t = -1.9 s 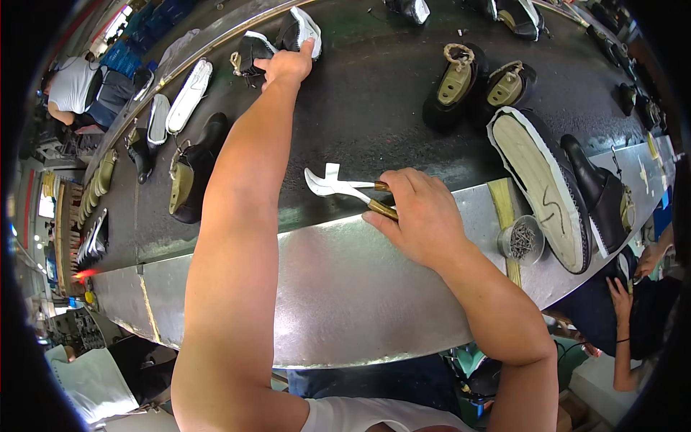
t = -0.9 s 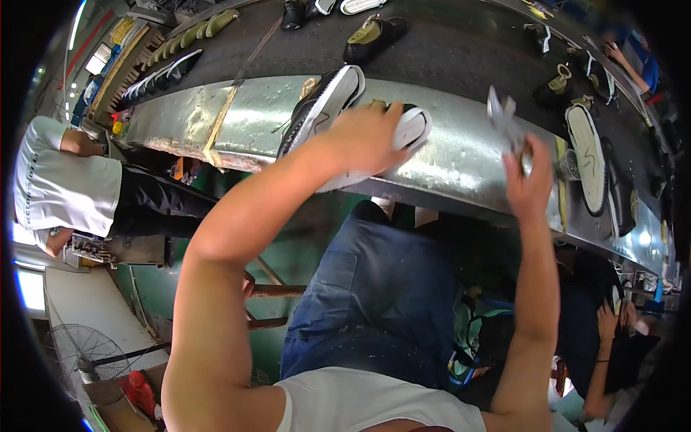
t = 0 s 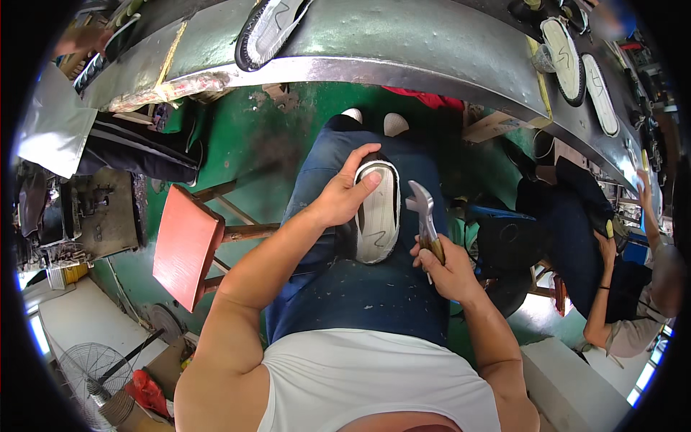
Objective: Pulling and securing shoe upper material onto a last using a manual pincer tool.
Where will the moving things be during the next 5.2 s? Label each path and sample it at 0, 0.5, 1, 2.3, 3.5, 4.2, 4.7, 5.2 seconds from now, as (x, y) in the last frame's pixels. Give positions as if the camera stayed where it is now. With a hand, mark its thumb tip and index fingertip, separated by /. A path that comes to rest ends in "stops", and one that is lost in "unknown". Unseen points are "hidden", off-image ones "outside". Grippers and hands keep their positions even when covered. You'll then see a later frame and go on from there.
metal lasting pincers: (428, 225) (415, 202) (406, 197) (456, 166) (437, 176) (436, 208) (402, 236) (400, 211)
black shoe on last with white insole: (377, 210) (379, 212) (380, 211) (405, 204) (393, 214) (389, 213) (391, 215) (386, 204)
left hand: (378, 174)/(378, 147) (379, 173)/(385, 154) (382, 164)/(384, 149) (403, 250)/(400, 177) (389, 226)/(376, 187) (370, 244)/(372, 200) (370, 222)/(371, 205) (364, 205)/(361, 188)
right hand: (422, 250)/(420, 239) (414, 228)/(411, 227) (415, 231)/(416, 217) (449, 198)/(449, 191) (416, 214)/(417, 195) (425, 239)/(430, 230) (421, 255)/(426, 245) (419, 233)/(421, 214)

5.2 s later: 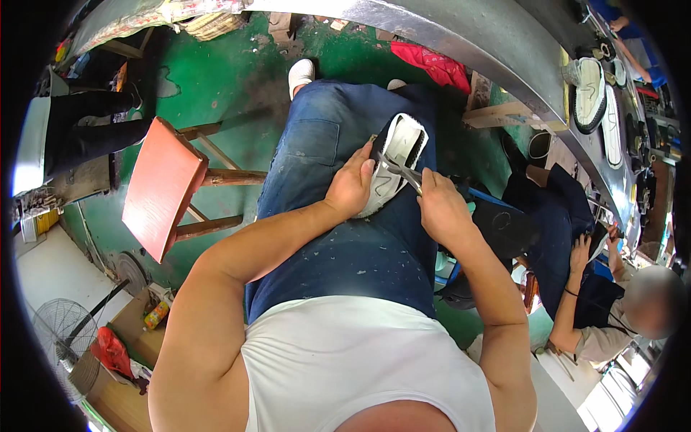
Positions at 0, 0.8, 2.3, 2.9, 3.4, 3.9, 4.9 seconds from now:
metal lasting pincers: (405, 174) (434, 154) (449, 187) (427, 198) (411, 183) (408, 167) (406, 147)
black shoe on last with white insole: (391, 164) (400, 166) (401, 135) (391, 166) (394, 172) (388, 162) (388, 165)
left hand: (369, 161)/(366, 144) (393, 187)/(404, 159) (392, 162)/(391, 112) (376, 176)/(378, 159) (379, 164)/(379, 150) (379, 163)/(370, 135) (376, 171)/(362, 137)
right hand: (420, 200)/(426, 181) (432, 176)/(436, 179) (442, 204)/(433, 200) (431, 224)/(431, 210) (426, 209)/(436, 207) (427, 181)/(429, 174) (406, 168)/(416, 175)

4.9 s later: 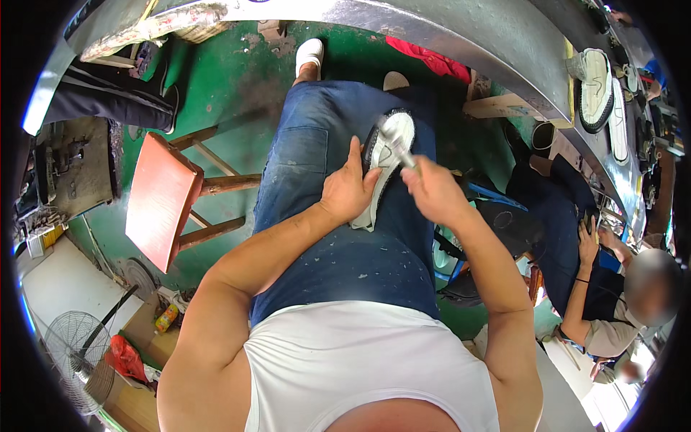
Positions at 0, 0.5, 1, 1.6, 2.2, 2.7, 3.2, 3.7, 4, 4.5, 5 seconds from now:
metal lasting pincers: (401, 150) (402, 181) (412, 169) (524, 42) (518, 49) (517, 54) (518, 55) (519, 34) (522, 46) (409, 197) (398, 171)
black shoe on last with white insole: (383, 168) (388, 171) (380, 164) outside outside outside outside outside outside hidden hidden
black shoe on last with white insole: hidden hidden outside outside outside outside outside outside (360, 152) (366, 173) (362, 173)
left hand: (371, 175)/(356, 140) (379, 204)/(362, 149) (368, 188)/(355, 144) unknown
right hand: (401, 173)/(412, 178) (409, 206)/(417, 204) (419, 193)/(419, 197) (518, 53)/(533, 53) (522, 68)/(540, 58) (522, 75)/(542, 62) (520, 71)/(538, 59) (522, 54)/(540, 48) (524, 70)/(543, 61) (404, 226)/(399, 212) (391, 190)/(395, 192)

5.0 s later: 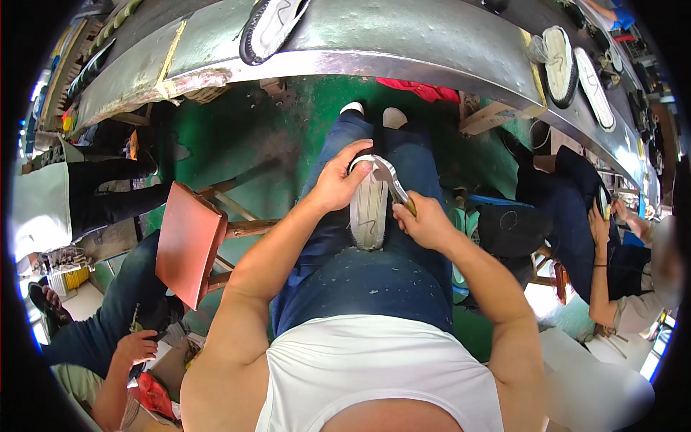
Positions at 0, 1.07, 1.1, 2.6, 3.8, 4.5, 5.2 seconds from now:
metal lasting pincers: (397, 192) (457, 204) (456, 202) (418, 179) (391, 221) (431, 190) (444, 217)
black shoe on last with white insole: (370, 203) (380, 202) (381, 200) (380, 201) (388, 195) (389, 198) (383, 177)
left hand: (370, 166)/(370, 145) (395, 240)/(393, 173) (395, 238)/(399, 170) (368, 191)/(382, 181) (362, 179)/(370, 180) (387, 203)/(397, 176) (374, 190)/(371, 142)
right hand: (394, 210)/(398, 212) (432, 240)/(436, 214) (429, 241)/(434, 210) (404, 202)/(411, 189) (400, 243)/(406, 238) (433, 219)/(437, 222) (437, 238)/(433, 229)

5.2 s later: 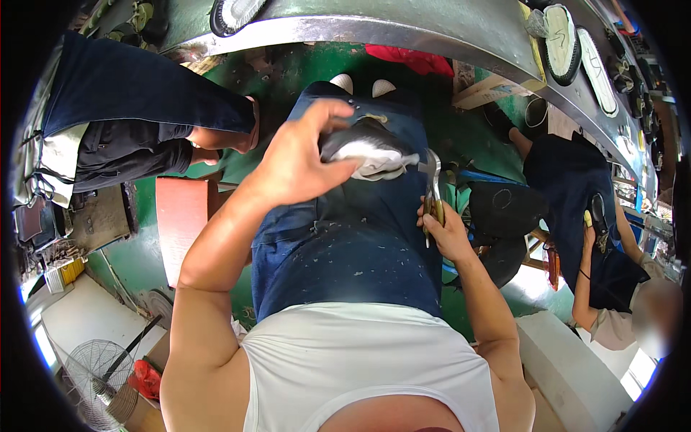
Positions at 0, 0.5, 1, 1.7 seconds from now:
metal lasting pincers: (433, 192) (412, 198) (398, 184) (418, 196)
black shoe on last with white insole: (367, 149) (374, 178) (372, 184) (380, 178)
left hand: (353, 161)/(349, 110) (362, 153)/(373, 150) (359, 166)/(361, 154) (387, 183)/(374, 141)
right hand: (425, 214)/(421, 204) (422, 222)/(422, 197) (411, 210)/(420, 204) (423, 220)/(414, 216)

